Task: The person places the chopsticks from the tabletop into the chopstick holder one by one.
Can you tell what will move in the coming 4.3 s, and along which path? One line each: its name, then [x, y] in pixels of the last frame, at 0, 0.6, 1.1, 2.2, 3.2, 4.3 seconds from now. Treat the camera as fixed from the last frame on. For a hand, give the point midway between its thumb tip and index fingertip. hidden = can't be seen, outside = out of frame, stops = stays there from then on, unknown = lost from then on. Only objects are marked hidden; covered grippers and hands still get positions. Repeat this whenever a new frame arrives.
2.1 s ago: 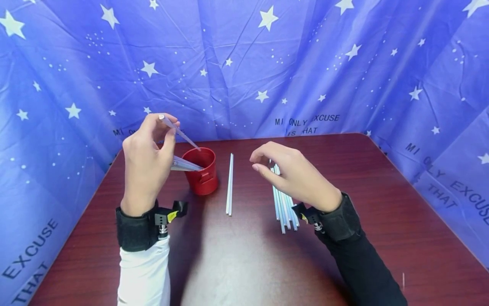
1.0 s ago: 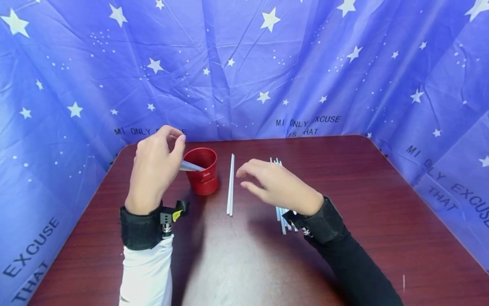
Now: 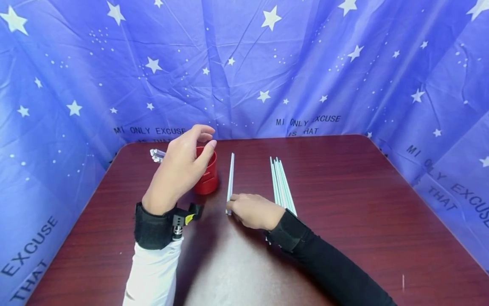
pale pink chopstick: [232, 184] [239, 186] [255, 177] [252, 163] [222, 138] [190, 149]
left hand: [217, 138] [220, 140] [221, 140] [253, 159] [222, 132] [186, 144]
right hand: [236, 216] [245, 214] [245, 195] [260, 154] [264, 147] [258, 153]

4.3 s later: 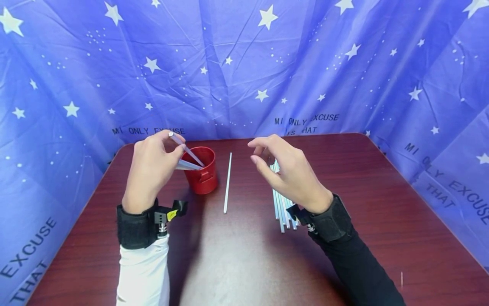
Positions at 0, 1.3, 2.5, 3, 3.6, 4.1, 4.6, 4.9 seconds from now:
pale green chopstick: [228, 182] [228, 182] [240, 194] [242, 188] [244, 176] [250, 161] [228, 151] [204, 138]
left hand: [184, 144] [196, 134] [208, 139] [215, 140] [237, 157] [256, 167] [233, 143] [203, 128]
right hand: [255, 152] [226, 206] [231, 221] [231, 200] [250, 167] [257, 157] [260, 152] [262, 152]

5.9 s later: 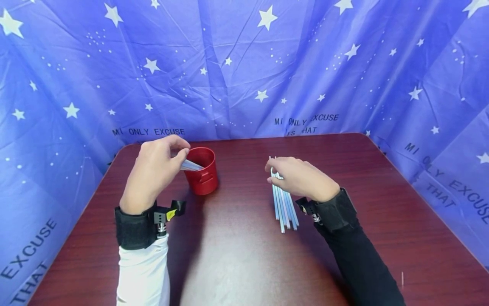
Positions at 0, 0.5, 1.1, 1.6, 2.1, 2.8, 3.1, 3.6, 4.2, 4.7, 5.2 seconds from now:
bunch of pastel chopsticks: [283, 197] [280, 194] [266, 195] [262, 193] [264, 192] [256, 190] stops
pale green chopstick: hidden hidden hidden [271, 197] [273, 196] [270, 200] [260, 179] [255, 164] [245, 166] [217, 138] [189, 141]
left hand: [190, 149] [192, 142] [200, 145] [202, 145] [205, 146] [204, 146] [208, 146] [234, 152] [246, 154] [212, 124] [180, 124]
right hand: [271, 178] [285, 189] [274, 197] [275, 200] [279, 200] [276, 203] [267, 181] [255, 162] [249, 166] [257, 161] [258, 161]

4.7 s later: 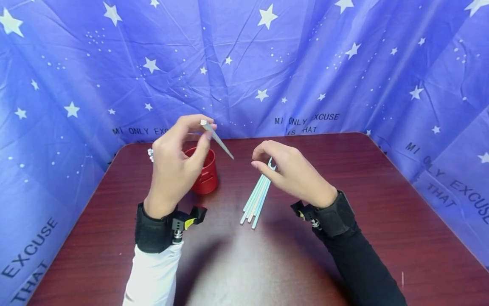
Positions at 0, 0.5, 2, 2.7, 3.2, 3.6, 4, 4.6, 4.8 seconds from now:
pale green chopstick: [218, 139] [189, 142] hidden hidden hidden hidden hidden hidden hidden
pale blue chopstick: [264, 196] [264, 196] [261, 200] [265, 196] [261, 183] [265, 175] [255, 161] [249, 158] [245, 155]
left hand: [213, 126] [180, 125] [191, 142] [197, 143] [202, 147] [208, 143] [229, 146] [253, 162] [250, 159]
right hand: [258, 162] [258, 163] [262, 218] [260, 214] [255, 182] [261, 162] [266, 153] [255, 160] [255, 158]

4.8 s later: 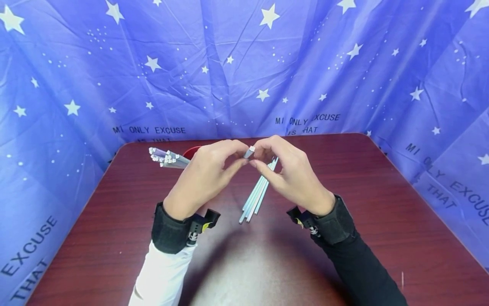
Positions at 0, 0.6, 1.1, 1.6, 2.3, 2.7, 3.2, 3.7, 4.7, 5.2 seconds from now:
pale blue chopstick: [248, 154] [203, 139] [193, 145] [191, 159] hidden hidden hidden hidden hidden hidden
pale blue chopstick: hidden hidden hidden hidden hidden [264, 192] [269, 184] [261, 174] [249, 160] [234, 152]
left hand: [252, 158] [202, 131] [191, 135] [192, 148] [198, 139] [201, 140] [202, 141] [210, 142] [254, 164] [240, 148]
right hand: [257, 158] [260, 159] [259, 160] [256, 165] [260, 207] [266, 208] [265, 206] [257, 171] [257, 158] [258, 155]

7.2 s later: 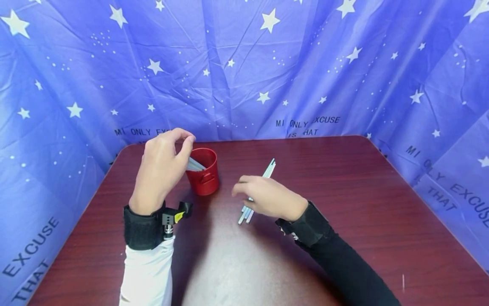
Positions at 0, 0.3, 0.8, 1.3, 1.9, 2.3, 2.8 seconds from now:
pale green chopstick: hidden [256, 192] [257, 191] [246, 194] [252, 176] [251, 160] [229, 145]
left hand: [195, 139] [197, 137] [201, 138] [203, 138] [222, 143] [257, 166] [239, 144]
right hand: [242, 202] [244, 219] [245, 220] [244, 196] [256, 159] [260, 154] [264, 150]

